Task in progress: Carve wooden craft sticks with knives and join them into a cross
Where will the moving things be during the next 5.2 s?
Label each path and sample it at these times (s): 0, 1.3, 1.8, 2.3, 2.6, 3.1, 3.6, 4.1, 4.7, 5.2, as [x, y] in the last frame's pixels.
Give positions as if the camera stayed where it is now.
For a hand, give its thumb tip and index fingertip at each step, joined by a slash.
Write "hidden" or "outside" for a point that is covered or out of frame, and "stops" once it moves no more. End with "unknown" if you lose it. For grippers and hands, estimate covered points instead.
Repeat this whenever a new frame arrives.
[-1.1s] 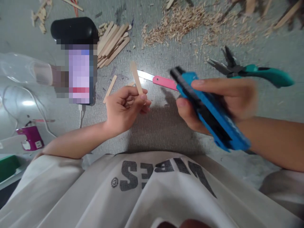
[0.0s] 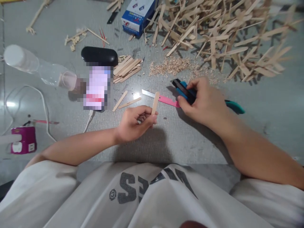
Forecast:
pink folding knife: [162, 99] [160, 97] [166, 119] [166, 124] [166, 126] [165, 127] [166, 127] [172, 134] [170, 129] [168, 125]
wooden craft stick: [155, 104] [142, 93] [150, 96] [150, 96] [151, 97] [150, 98] [152, 97] [149, 99] [151, 101] [156, 98]
left hand: [159, 116]/[156, 118] [155, 101]/[148, 106] [160, 108]/[152, 108] [159, 109]/[155, 108] [159, 110]/[155, 111] [156, 111]/[152, 113] [162, 110]/[152, 113] [153, 112]/[154, 113] [151, 115]/[151, 117] [155, 108]/[151, 119]
right hand: [179, 99]/[185, 90] [156, 97]/[162, 100] [154, 109]/[171, 117] [156, 110]/[164, 117] [155, 111]/[165, 118] [155, 112]/[163, 119] [156, 111]/[165, 118] [154, 113]/[164, 119] [152, 115]/[172, 118] [156, 110]/[170, 118]

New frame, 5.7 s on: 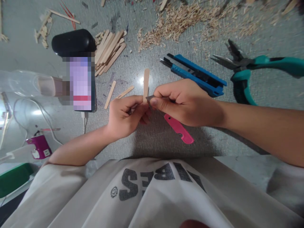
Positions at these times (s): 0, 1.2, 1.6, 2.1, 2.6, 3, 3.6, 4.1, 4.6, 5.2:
left hand: [154, 102]/[150, 115] [154, 101]/[150, 114] [154, 98]/[149, 110] [152, 100]/[151, 109] [153, 100]/[151, 112] [154, 98]/[150, 111] [154, 100]/[151, 111] [153, 100]/[154, 108] [155, 101]/[153, 110] [153, 98]/[149, 105]
right hand: [150, 103]/[171, 109] [146, 101]/[162, 109] [150, 100]/[163, 110] [150, 101]/[164, 108] [150, 102]/[167, 112] [151, 100]/[171, 109] [152, 101]/[170, 110] [153, 101]/[172, 110] [148, 103]/[158, 115] [153, 97]/[169, 107]

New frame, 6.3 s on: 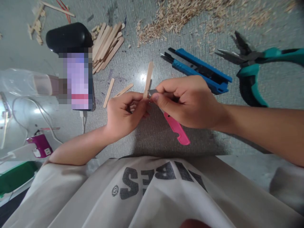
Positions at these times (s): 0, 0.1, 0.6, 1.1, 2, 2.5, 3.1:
left hand: [152, 98]/[148, 106] [153, 98]/[149, 106] [148, 101]/[148, 109] [149, 101]/[147, 111] [156, 97]/[144, 109] [153, 98]/[147, 112] [157, 96]/[143, 117]
right hand: [152, 98]/[170, 106] [152, 97]/[170, 105] [151, 101]/[177, 105] [145, 103]/[177, 106] [150, 97]/[176, 104] [153, 99]/[175, 107] [152, 98]/[178, 104]

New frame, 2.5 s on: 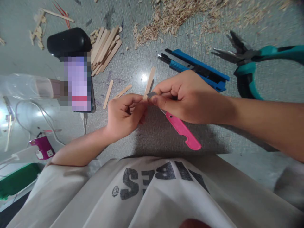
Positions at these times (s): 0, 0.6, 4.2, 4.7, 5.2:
wooden craft stick: [149, 84] [150, 81] [150, 77] [150, 77] [167, 137]
left hand: [151, 98]/[146, 112] [155, 96]/[142, 117] [155, 96]/[150, 104] [156, 96]/[149, 104] [151, 140]/[154, 140]

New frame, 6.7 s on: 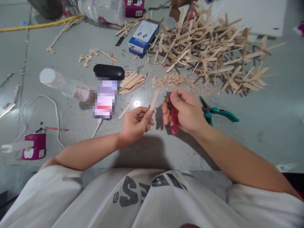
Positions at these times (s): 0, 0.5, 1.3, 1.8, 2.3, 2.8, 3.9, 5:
pink folding knife: [175, 120] [175, 123] [175, 128] [172, 125] [170, 128] [172, 130] [170, 129] [170, 132]
wooden craft stick: [154, 101] [159, 102] [159, 105] [159, 104] [158, 105] [157, 107] [160, 106] [160, 108]
left hand: [158, 109]/[153, 115] [163, 112]/[155, 118] [158, 112]/[154, 123] [160, 112]/[156, 118] [157, 114]/[156, 120] [157, 117]/[155, 125] [165, 115]/[155, 124] [159, 117]/[156, 127]
right hand: [169, 89]/[171, 100] [158, 111]/[163, 117] [158, 115]/[163, 118] [160, 112]/[166, 118] [157, 115]/[165, 119] [154, 117]/[165, 121] [157, 116]/[165, 119] [158, 118]/[163, 119]

